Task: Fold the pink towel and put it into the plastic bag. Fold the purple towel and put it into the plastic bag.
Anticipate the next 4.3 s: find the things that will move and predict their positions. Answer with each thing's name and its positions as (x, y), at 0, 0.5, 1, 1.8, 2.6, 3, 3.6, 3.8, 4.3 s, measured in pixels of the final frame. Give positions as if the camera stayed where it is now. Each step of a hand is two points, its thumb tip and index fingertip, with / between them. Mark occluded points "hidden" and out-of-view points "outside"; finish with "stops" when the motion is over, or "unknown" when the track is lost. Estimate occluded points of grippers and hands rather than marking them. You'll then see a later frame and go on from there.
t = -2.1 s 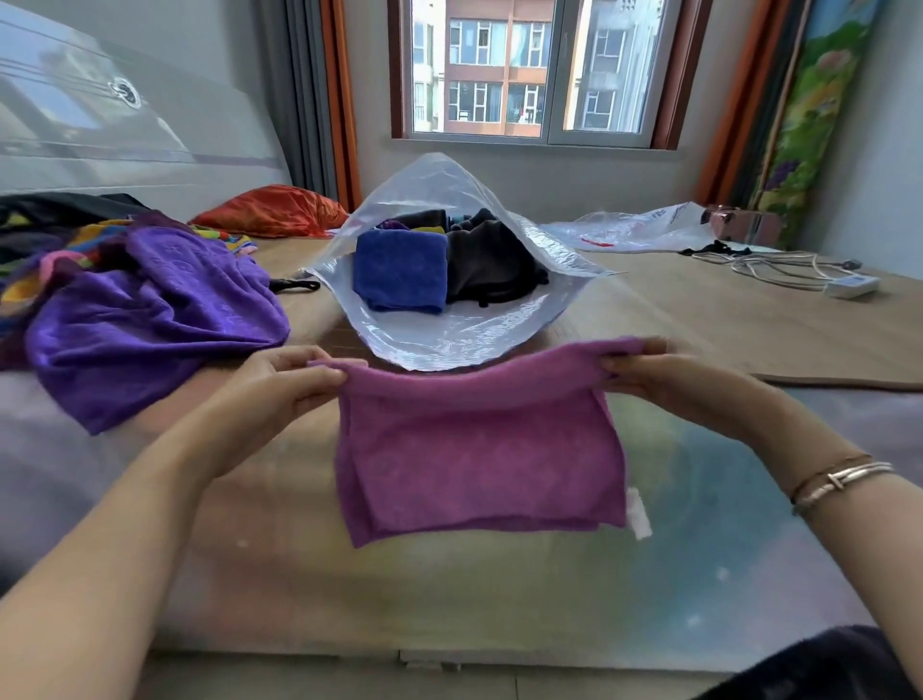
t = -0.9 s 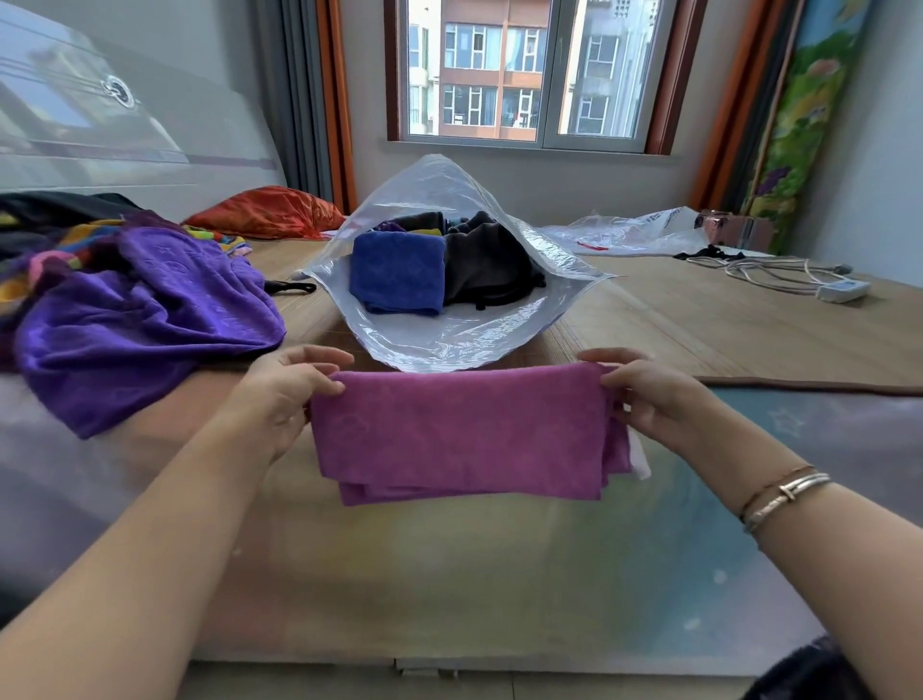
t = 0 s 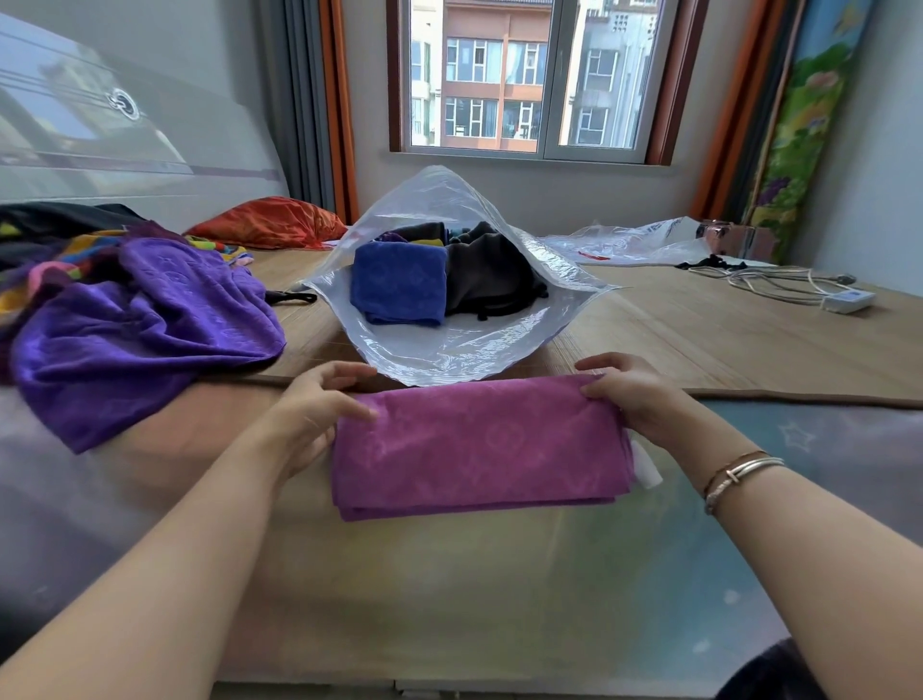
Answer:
pink towel: (480, 446) (481, 449) (462, 417) (439, 307) (487, 275) stops
purple patterned towel: (141, 332) (141, 332) (141, 332) (141, 332) (141, 332) (141, 332) (141, 332) (141, 332) (173, 338)
left hand: (374, 426)/(381, 375) (378, 420)/(359, 414) (439, 333)/(421, 335) (413, 271)/(413, 267) (434, 333)/(420, 307) (434, 337)/(426, 316) (337, 326)/(364, 304) (228, 370)/(254, 343) (176, 397)/(147, 362)
right hand: (587, 394)/(572, 370) (584, 400)/(591, 387) (483, 317)/(487, 322) (446, 278)/(454, 272) (462, 299)/(463, 265) (445, 303)/(448, 274) (397, 307)/(389, 307) (280, 337)/(272, 340) (247, 349)/(241, 354)

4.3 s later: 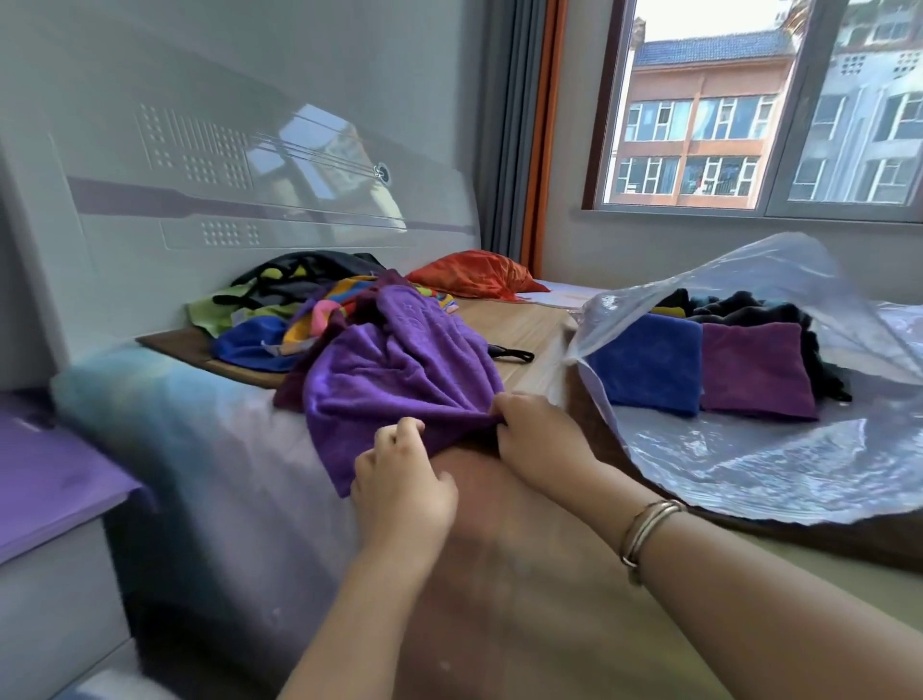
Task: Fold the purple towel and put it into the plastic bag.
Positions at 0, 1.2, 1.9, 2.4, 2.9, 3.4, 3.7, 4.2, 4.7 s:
purple patterned towel: (401, 380) (610, 542) (690, 589) (759, 587) (689, 619) (728, 645) (700, 628) (687, 620) (714, 645)
left hand: (437, 463)/(415, 419) (670, 387)/(692, 403) outside (850, 407)/(835, 407) (727, 440)/(707, 445) (888, 537)/(878, 531) (793, 510)/(816, 493) (746, 447)/(757, 441) (893, 501)/(844, 523)
right hand: (504, 419)/(494, 423) (826, 455)/(883, 477) outside/(901, 552) outside outside outside (849, 578)/(848, 529) (894, 559)/(912, 535) (905, 544)/(915, 553)

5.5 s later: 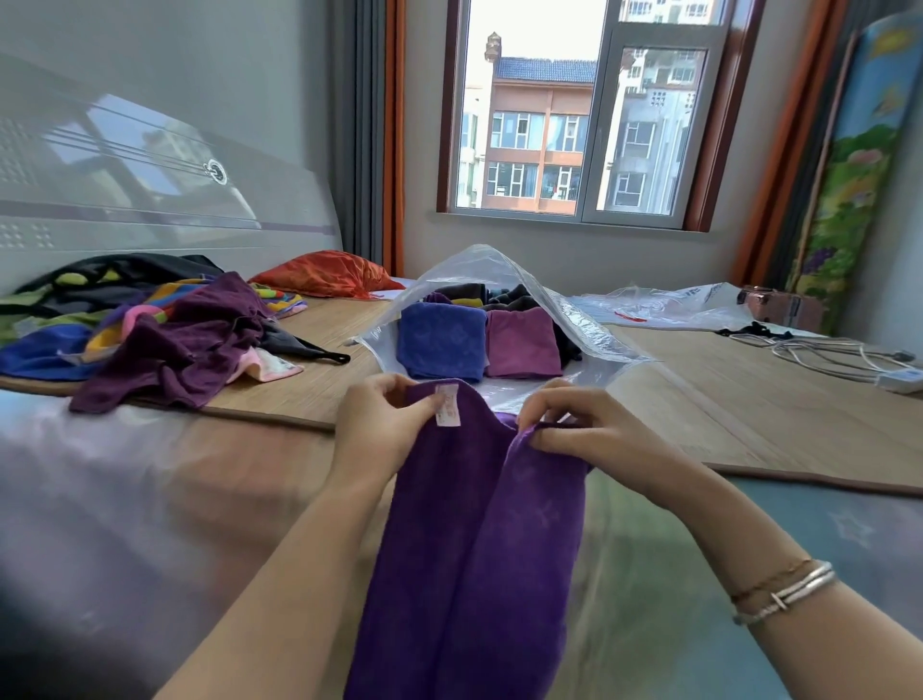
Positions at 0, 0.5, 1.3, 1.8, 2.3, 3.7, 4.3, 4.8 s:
purple patterned towel: (476, 541) (471, 552) (504, 564) (514, 547) (519, 528) (502, 534) stops
left hand: (450, 392)/(437, 395) (485, 402)/(487, 399) (524, 456)/(503, 437) (427, 465)/(412, 486) (400, 440)/(388, 440) (350, 431)/(351, 429) (347, 453)/(337, 423) (503, 530)/(523, 474)
right hand: (523, 440)/(521, 440) (487, 392)/(490, 399) (522, 389)/(518, 389) (628, 360)/(623, 363) (662, 356)/(656, 359) (646, 387)/(647, 393) (610, 444)/(636, 413) (594, 647)/(630, 662)

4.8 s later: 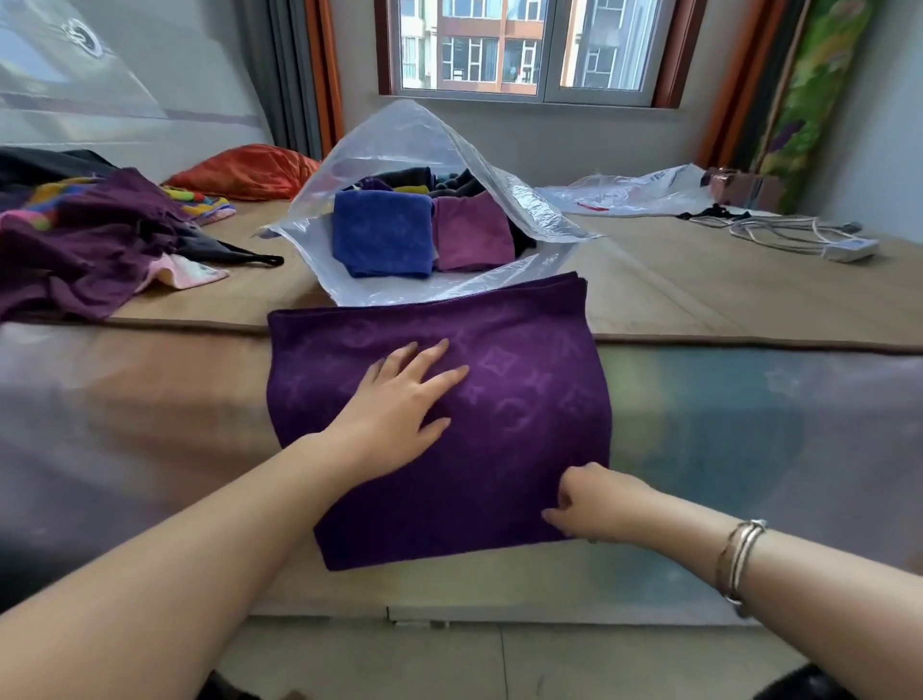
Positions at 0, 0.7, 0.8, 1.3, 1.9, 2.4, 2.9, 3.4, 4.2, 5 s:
purple patterned towel: (444, 421) (435, 414) (437, 416) (442, 385) (444, 362) (441, 360) (430, 331) (401, 292) (466, 227) (471, 213)
left hand: (450, 415)/(469, 360) (532, 523)/(545, 453) (560, 527)/(546, 450) (372, 403)/(382, 381) (322, 320)/(305, 322) (335, 340)/(310, 355) (419, 242)/(441, 254) (353, 275)/(363, 265) (434, 264)/(411, 237) (428, 283)/(421, 255)
right hand: (540, 508)/(573, 517) (561, 502)/(551, 495) (550, 464)/(539, 463) (569, 315)/(570, 306) (561, 295)/(578, 309) (550, 297)/(559, 311) (436, 223)/(431, 220) (445, 262)/(446, 270) (491, 209)/(512, 196) (444, 263)/(447, 205)

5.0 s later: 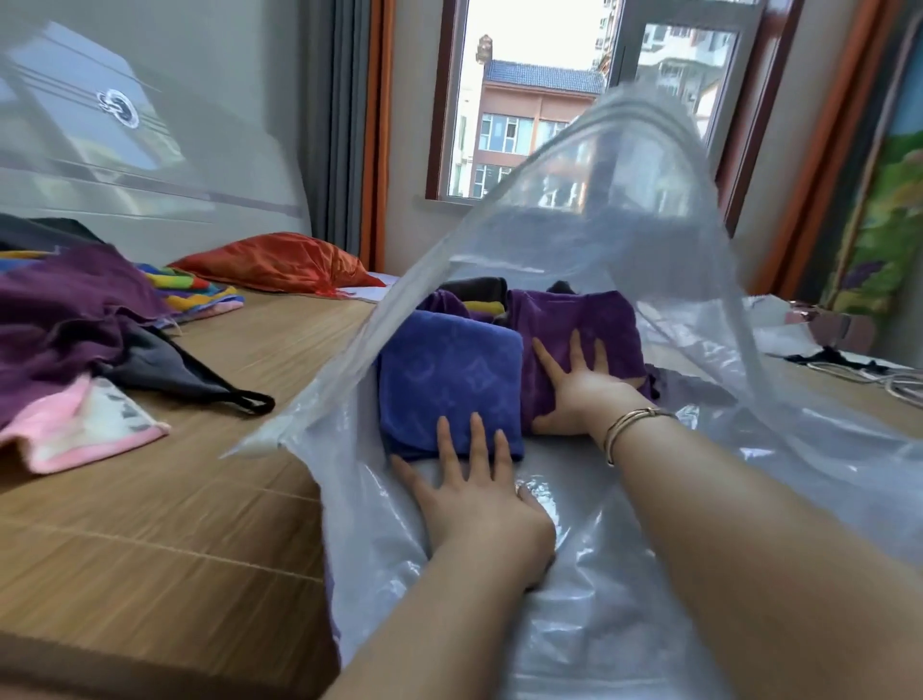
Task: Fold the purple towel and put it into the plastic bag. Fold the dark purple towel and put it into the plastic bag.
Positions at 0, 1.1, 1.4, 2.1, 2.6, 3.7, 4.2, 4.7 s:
dark purple towel: (69, 320) (69, 320) outside hidden hidden hidden hidden hidden
left hand: (513, 475)/(499, 417) outside outside outside outside unknown
right hand: (526, 424)/(535, 336) outside outside unknown

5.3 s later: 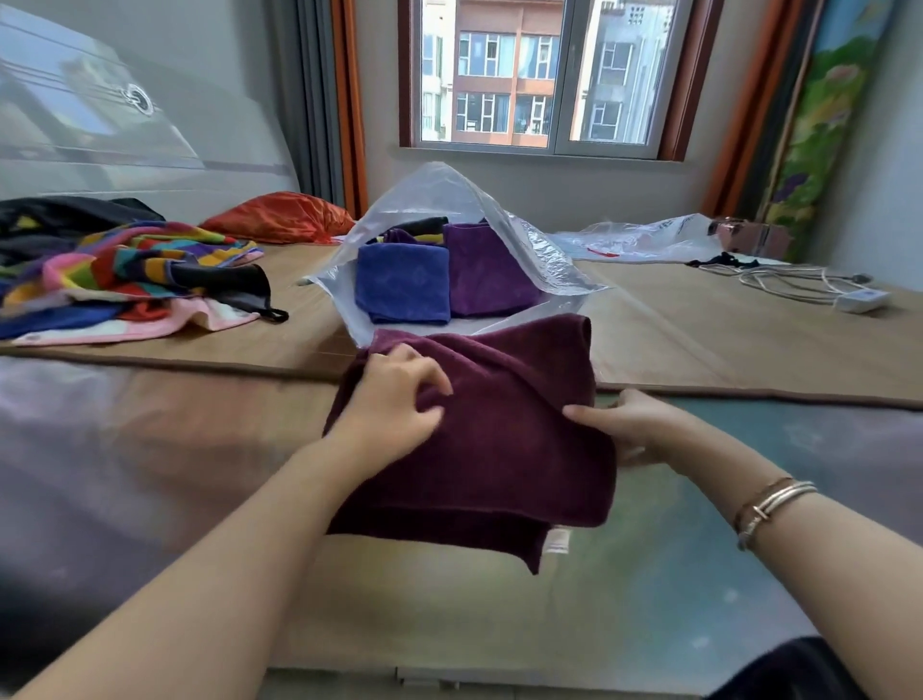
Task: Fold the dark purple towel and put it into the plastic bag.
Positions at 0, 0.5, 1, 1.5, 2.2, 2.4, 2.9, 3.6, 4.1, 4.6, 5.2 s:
dark purple towel: (476, 433) (445, 435) (459, 442) (447, 422) (464, 405) (482, 395) (492, 379) (494, 307) (472, 300) (465, 358) (474, 397)
left hand: (438, 411)/(450, 392) (549, 419)/(543, 376) (483, 362)/(485, 354) (490, 320)/(490, 316) (490, 342)/(464, 334) (473, 381)/(490, 372) (546, 408)/(483, 363) (428, 292)/(425, 320) (341, 279)/(341, 274) (311, 158)/(300, 146) (353, 306)/(345, 302)
right hand: (559, 410)/(583, 424) (567, 379)/(550, 379) (516, 510)/(510, 509) (518, 339)/(502, 315) (501, 338)/(518, 334) (524, 323)/(526, 295) (581, 288)/(576, 282) (537, 158)/(566, 168) (575, 212)/(593, 187) (655, 151)/(654, 159) (622, 292)/(603, 288)

